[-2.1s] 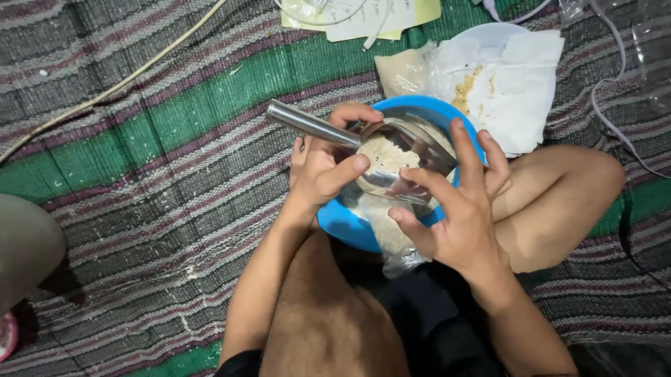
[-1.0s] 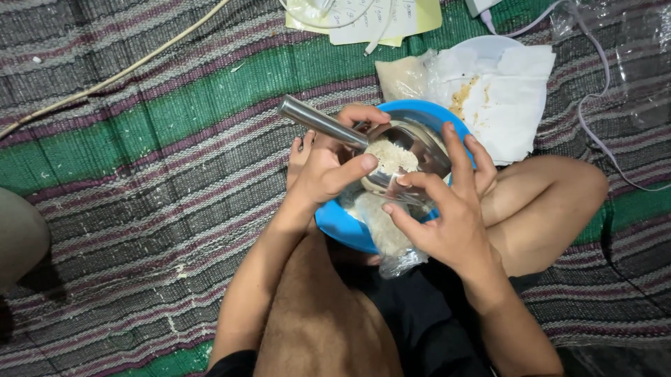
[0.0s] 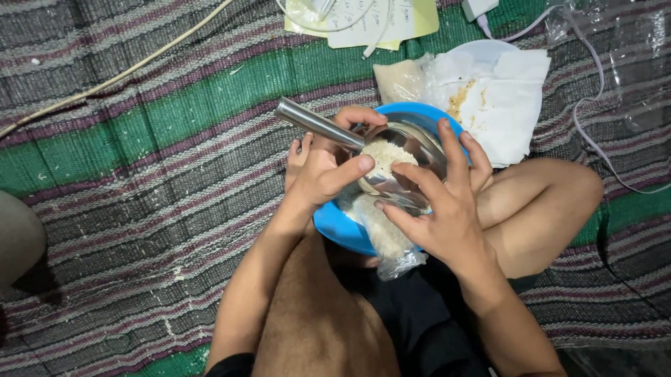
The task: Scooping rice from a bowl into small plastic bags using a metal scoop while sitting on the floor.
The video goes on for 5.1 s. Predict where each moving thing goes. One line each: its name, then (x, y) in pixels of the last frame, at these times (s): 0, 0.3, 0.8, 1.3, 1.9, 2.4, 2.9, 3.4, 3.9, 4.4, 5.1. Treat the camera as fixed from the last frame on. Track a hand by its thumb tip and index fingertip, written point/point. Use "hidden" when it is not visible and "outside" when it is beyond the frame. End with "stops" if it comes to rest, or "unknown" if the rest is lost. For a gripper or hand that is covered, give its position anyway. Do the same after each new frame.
left hand: (367, 165)/(379, 122) (366, 164)/(379, 122) (370, 162)/(381, 120) (371, 160)/(380, 119) (372, 161)/(381, 124) (374, 158)/(381, 120) (367, 154)/(376, 116) stops
right hand: (381, 201)/(392, 167) (380, 203)/(390, 177) (391, 207)/(408, 187) (400, 203)/(404, 190) (406, 216)/(409, 206) (419, 220)/(423, 212) (478, 112)/(487, 114) (505, 130)/(515, 127) (394, 179)/(390, 154) (426, 195)/(414, 180) (407, 196)/(388, 173)

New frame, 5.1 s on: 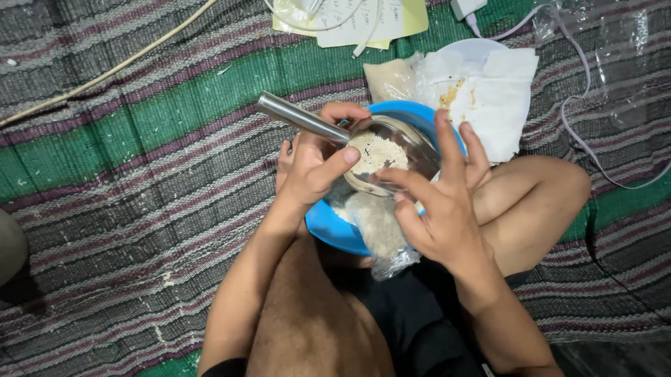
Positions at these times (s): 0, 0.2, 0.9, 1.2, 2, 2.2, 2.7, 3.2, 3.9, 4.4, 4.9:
right hand: (399, 194)/(379, 173) (399, 194)/(382, 170) (399, 195)/(383, 179) (391, 207)/(386, 184) (429, 188)/(435, 190) (492, 125)/(498, 126) (500, 121)/(506, 112) (411, 195)/(404, 178) (415, 202)/(410, 190) (484, 152)/(494, 151) (522, 138)/(534, 133)

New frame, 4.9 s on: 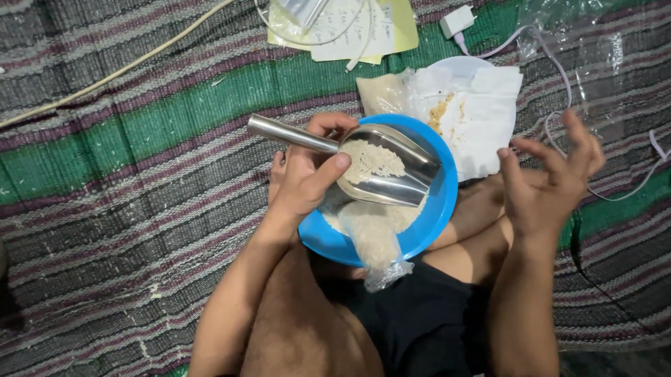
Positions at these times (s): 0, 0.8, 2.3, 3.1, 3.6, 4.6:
left hand: (347, 162)/(352, 124) (346, 163)/(351, 125) (347, 166)/(351, 126) (343, 160)/(360, 131) (347, 164)/(364, 133) (348, 164)/(361, 127)
right hand: (503, 150)/(514, 146) (394, 201)/(384, 170) (386, 202)/(380, 153) (390, 193)/(386, 153) (365, 237)/(357, 173) (374, 223)/(377, 164)

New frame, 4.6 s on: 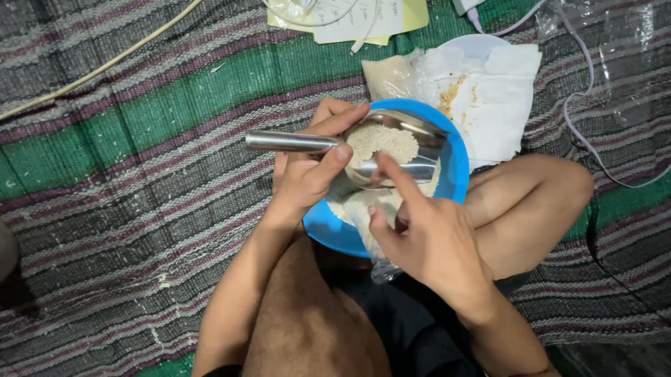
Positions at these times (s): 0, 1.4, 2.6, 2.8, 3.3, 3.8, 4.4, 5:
right hand: (380, 212)/(383, 150) (372, 206)/(402, 132) (385, 215)/(389, 170) (380, 206)/(380, 155) (377, 219)/(370, 158) (389, 208)/(400, 141) (368, 214)/(363, 156) (379, 219)/(369, 157)

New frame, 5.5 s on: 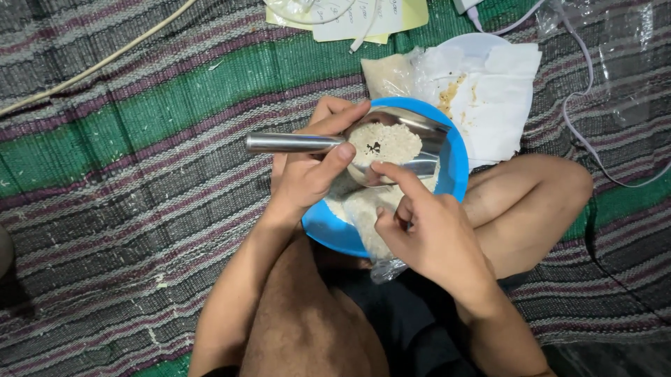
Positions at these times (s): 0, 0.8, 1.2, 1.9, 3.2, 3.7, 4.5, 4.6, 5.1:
right hand: (386, 218)/(376, 167) (396, 208)/(394, 155) (395, 204)/(389, 149) (396, 206)/(394, 157) (526, 135)/(539, 123) (465, 198)/(470, 149) (385, 210)/(414, 154) (378, 216)/(407, 159) (364, 224)/(390, 145)

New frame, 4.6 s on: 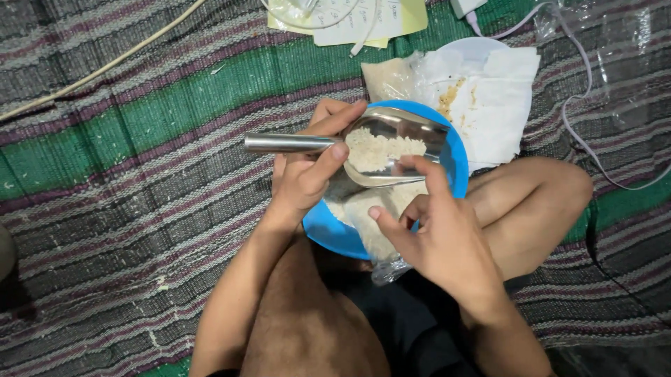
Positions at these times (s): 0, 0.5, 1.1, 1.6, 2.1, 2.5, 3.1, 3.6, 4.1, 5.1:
left hand: (348, 149)/(365, 110) (348, 149)/(366, 110) (350, 149)/(366, 109) (345, 148)/(364, 108) (340, 143)/(361, 107) (340, 144)/(362, 107) (338, 144)/(358, 108) (337, 142)/(359, 104) (338, 142)/(359, 105) (345, 135)/(366, 98)
right hand: (380, 217)/(409, 161) (366, 225)/(392, 147) (360, 228)/(385, 152) (394, 219)/(441, 153) (376, 229)/(399, 156) (358, 230)/(369, 161) (366, 229)/(381, 160) (391, 218)/(420, 148) (410, 210)/(425, 151) (411, 283)/(410, 242)

